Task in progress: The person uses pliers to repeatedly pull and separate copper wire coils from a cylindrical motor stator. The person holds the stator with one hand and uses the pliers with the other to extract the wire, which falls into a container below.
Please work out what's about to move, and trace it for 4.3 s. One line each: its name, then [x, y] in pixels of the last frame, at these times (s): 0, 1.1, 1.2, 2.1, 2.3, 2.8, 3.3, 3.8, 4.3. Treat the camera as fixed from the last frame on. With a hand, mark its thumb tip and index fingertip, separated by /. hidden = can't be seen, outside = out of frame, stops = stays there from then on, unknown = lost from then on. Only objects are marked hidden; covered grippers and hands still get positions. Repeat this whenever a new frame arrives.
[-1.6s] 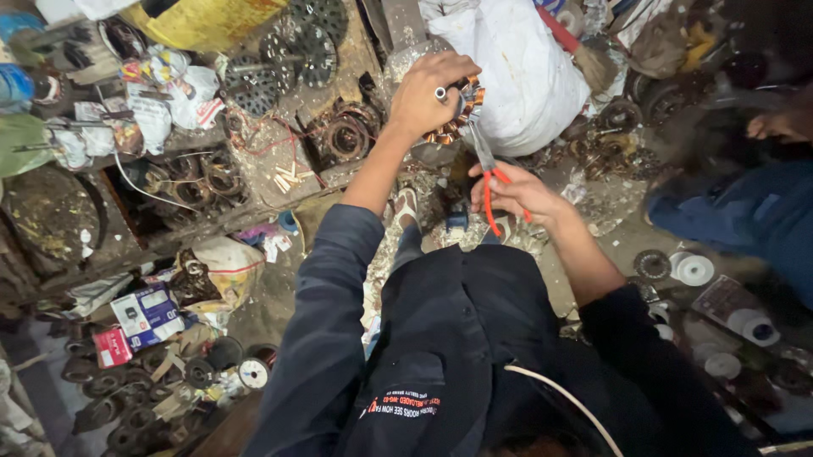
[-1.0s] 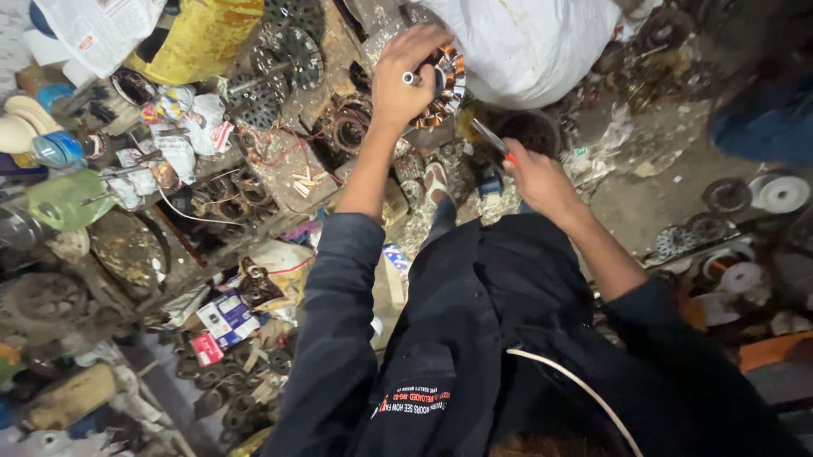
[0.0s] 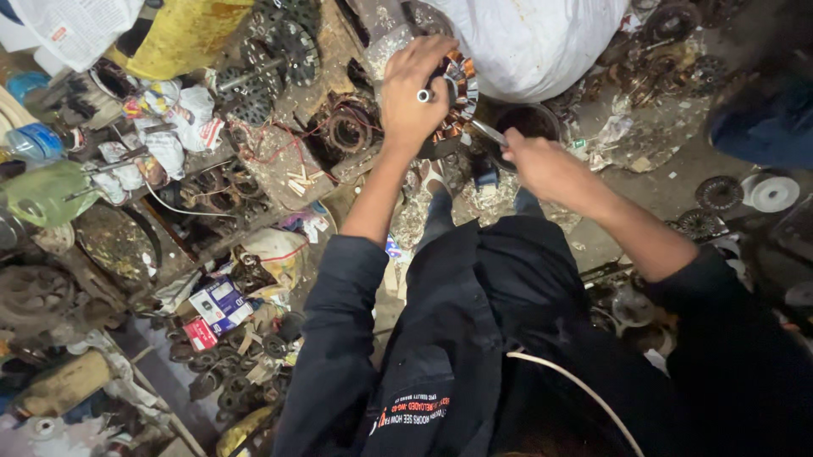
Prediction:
red-handled needle-nose pliers: [499, 138] [494, 128] [493, 136] [491, 151] [482, 153] [480, 151] [479, 168] [475, 144] [475, 145]
motor stator with copper coils and shaft: [443, 98] [440, 106] [442, 111] [441, 105] [444, 104] [440, 103] [447, 121] [440, 106] [437, 107]
left hand: [433, 85]/[448, 46] [431, 92]/[447, 55] [431, 93]/[446, 57] [430, 95]/[446, 57] [431, 91]/[448, 50] [432, 95]/[448, 56] [437, 100]/[458, 64] [428, 89]/[448, 63] [425, 89]/[441, 55]
right hand: [511, 159]/[515, 155] [512, 142]/[511, 132] [508, 147]/[510, 133] [488, 165]/[489, 163] [470, 154]/[463, 163] [476, 168]/[470, 170] [469, 168]/[471, 151] [472, 151]/[483, 128] [462, 145]/[471, 123]

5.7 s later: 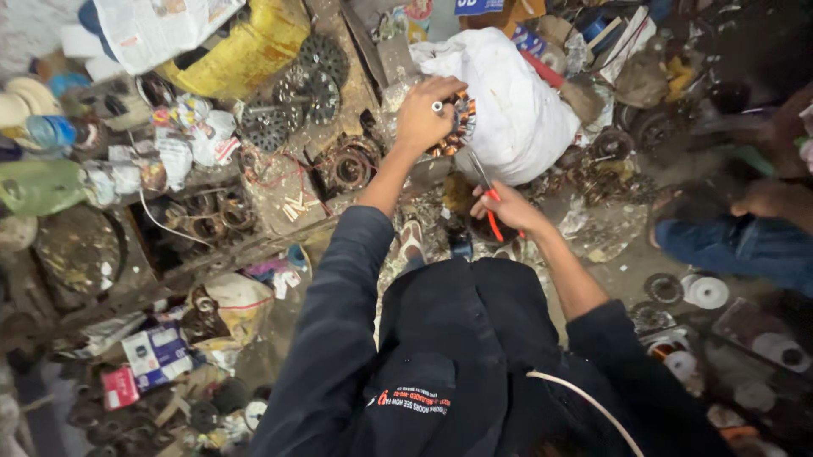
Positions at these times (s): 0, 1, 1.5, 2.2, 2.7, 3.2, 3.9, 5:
motor stator with copper coils and shaft: [447, 122] [456, 122] [461, 120] [464, 117] [461, 120] [461, 116] stops
left hand: [445, 107]/[463, 87] [458, 108]/[470, 86] [462, 107]/[475, 89] stops
right hand: [480, 194]/[476, 192] [483, 190]/[471, 193] [486, 188]/[473, 194] [485, 181]/[478, 190] [486, 180]/[484, 192] [497, 184]/[481, 190] [491, 185]/[472, 182] [479, 180]/[480, 183]

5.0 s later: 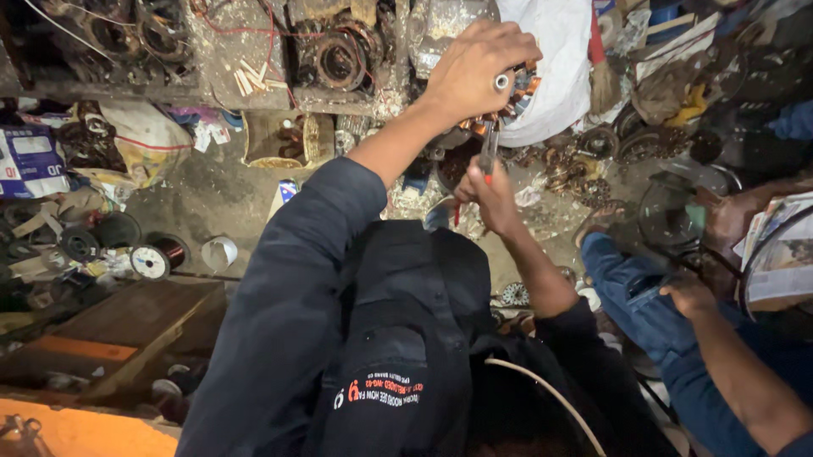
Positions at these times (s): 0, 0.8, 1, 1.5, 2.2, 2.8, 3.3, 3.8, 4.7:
red-handled needle-nose pliers: [486, 169] [503, 163] [500, 170] [492, 174] [479, 180] [476, 180] [479, 187] [372, 160] hidden
motor stator with copper coils and shaft: [500, 93] [501, 92] [503, 94] [499, 97] [496, 110] [493, 114] [481, 103] [497, 76] [512, 84]
left hand: [503, 75]/[531, 57] [509, 77]/[533, 62] [507, 78]/[537, 61] [506, 81]/[534, 66] [499, 89]/[533, 71] [496, 93]/[529, 78] [501, 93]/[512, 71] [510, 72]/[539, 56] [537, 76]/[564, 52]
right hand: [473, 169]/[471, 170] [510, 169]/[502, 182] [495, 179]/[486, 182] [490, 202]/[481, 181] [478, 194]/[468, 174] [479, 177]/[484, 171] [471, 192]/[476, 186] [379, 171]/[376, 155] [423, 201]/[430, 189]

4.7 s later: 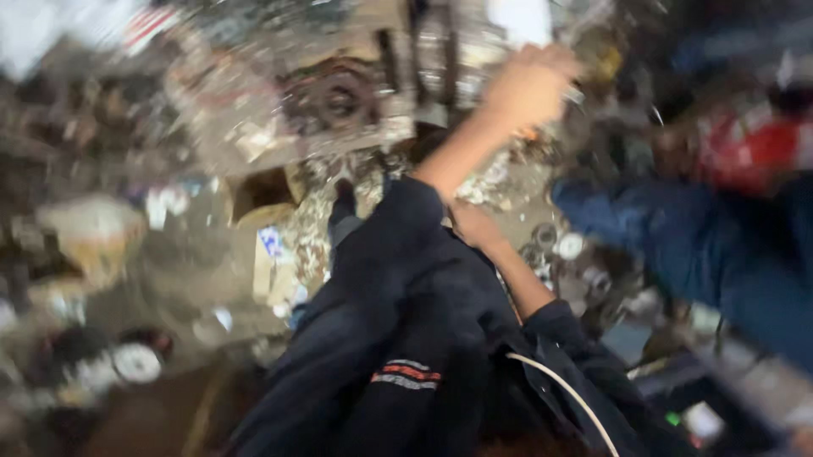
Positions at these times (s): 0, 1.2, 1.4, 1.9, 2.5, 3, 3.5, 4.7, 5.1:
red-handled needle-nose pliers: hidden [535, 192] [539, 192] [541, 185] [541, 181] [539, 191] [545, 190] [528, 188] [518, 179]
motor stator with copper coils and shaft: [536, 102] [549, 121] [548, 120] [550, 113] [551, 105] [552, 110] stops
left hand: [559, 91]/[580, 68] [558, 102]/[579, 76] [558, 102]/[579, 76] [561, 100]/[577, 80] [559, 94]/[578, 69] [560, 93]/[583, 67] [553, 92]/[579, 65] [547, 113]/[560, 87] [553, 104]/[572, 78]
right hand: [449, 216]/[451, 203] [536, 203]/[520, 201] [540, 206]/[522, 200] [537, 196]/[537, 202] [538, 187]/[530, 189] [536, 202]/[528, 193] [545, 199]/[548, 184] [515, 199]/[513, 216] [509, 186]/[509, 189]

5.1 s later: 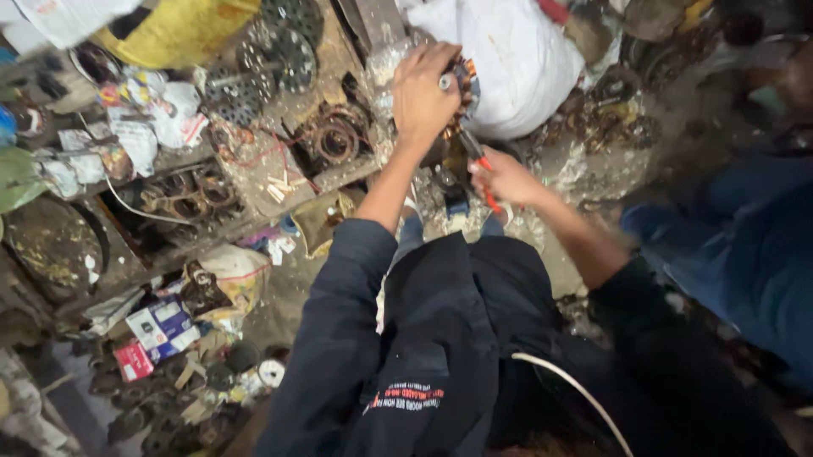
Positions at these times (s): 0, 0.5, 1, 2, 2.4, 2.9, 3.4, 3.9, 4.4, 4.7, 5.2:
red-handled needle-nose pliers: [479, 159] [470, 157] [474, 153] [468, 159] [470, 152] [479, 152] [462, 117] [475, 118] [482, 188] [390, 166] [351, 158]
motor stator with copper coils and shaft: [448, 91] [453, 88] [452, 88] [447, 93] [450, 87] [455, 97] [440, 75] [445, 70] [443, 55] [445, 39] [452, 39]
left hand: [447, 79]/[452, 49] [451, 72]/[460, 42] [450, 75]/[464, 42] [446, 76]/[459, 50] [448, 76]/[453, 45] [454, 82]/[460, 49] [448, 72]/[447, 37] [448, 61]/[449, 33] [449, 49]/[448, 16] [457, 33]/[445, 3] [458, 36]/[452, 7]
right hand: [471, 169]/[475, 172] [464, 161]/[458, 164] [465, 163]/[459, 162] [463, 165]/[463, 170] [467, 162]/[456, 161] [470, 159]/[478, 148] [459, 129]/[470, 109] [470, 130]/[475, 122] [477, 198]/[477, 190] [399, 177]/[393, 169] [356, 156]/[354, 144]

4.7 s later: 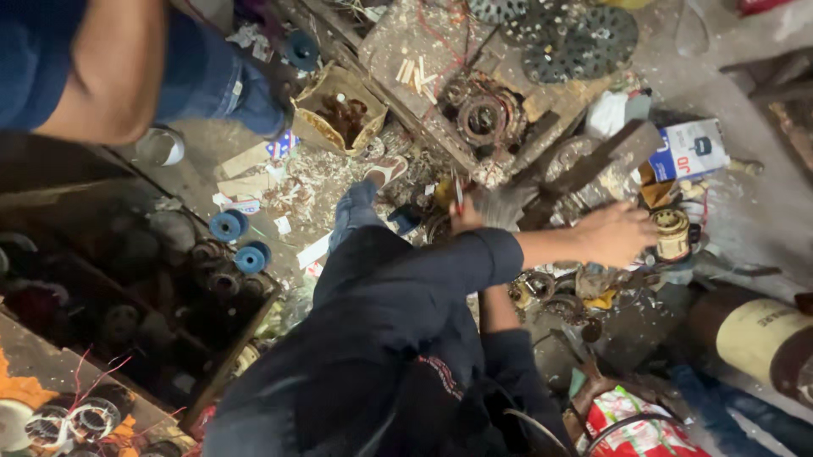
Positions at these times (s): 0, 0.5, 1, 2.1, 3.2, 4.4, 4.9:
red-handled needle-nose pliers: [457, 199] [447, 155] hidden [540, 336] [556, 328] [572, 339] [553, 332]
motor stator with copper coils and shaft: [620, 248] [621, 253] [611, 276] [603, 283] [619, 293] [606, 285] [606, 288]
left hand: [632, 260]/[649, 240] [630, 261]/[648, 247] [621, 281]/[646, 266] [622, 278]/[642, 276] [638, 290]/[660, 289] [620, 283]/[641, 279] [616, 286]/[642, 281]
right hand: [452, 213]/[455, 203] [454, 161]/[463, 152] [486, 270]/[496, 267] [539, 338]/[532, 326] [556, 333]/[549, 323] [575, 343]/[565, 328] [553, 339]/[540, 318]

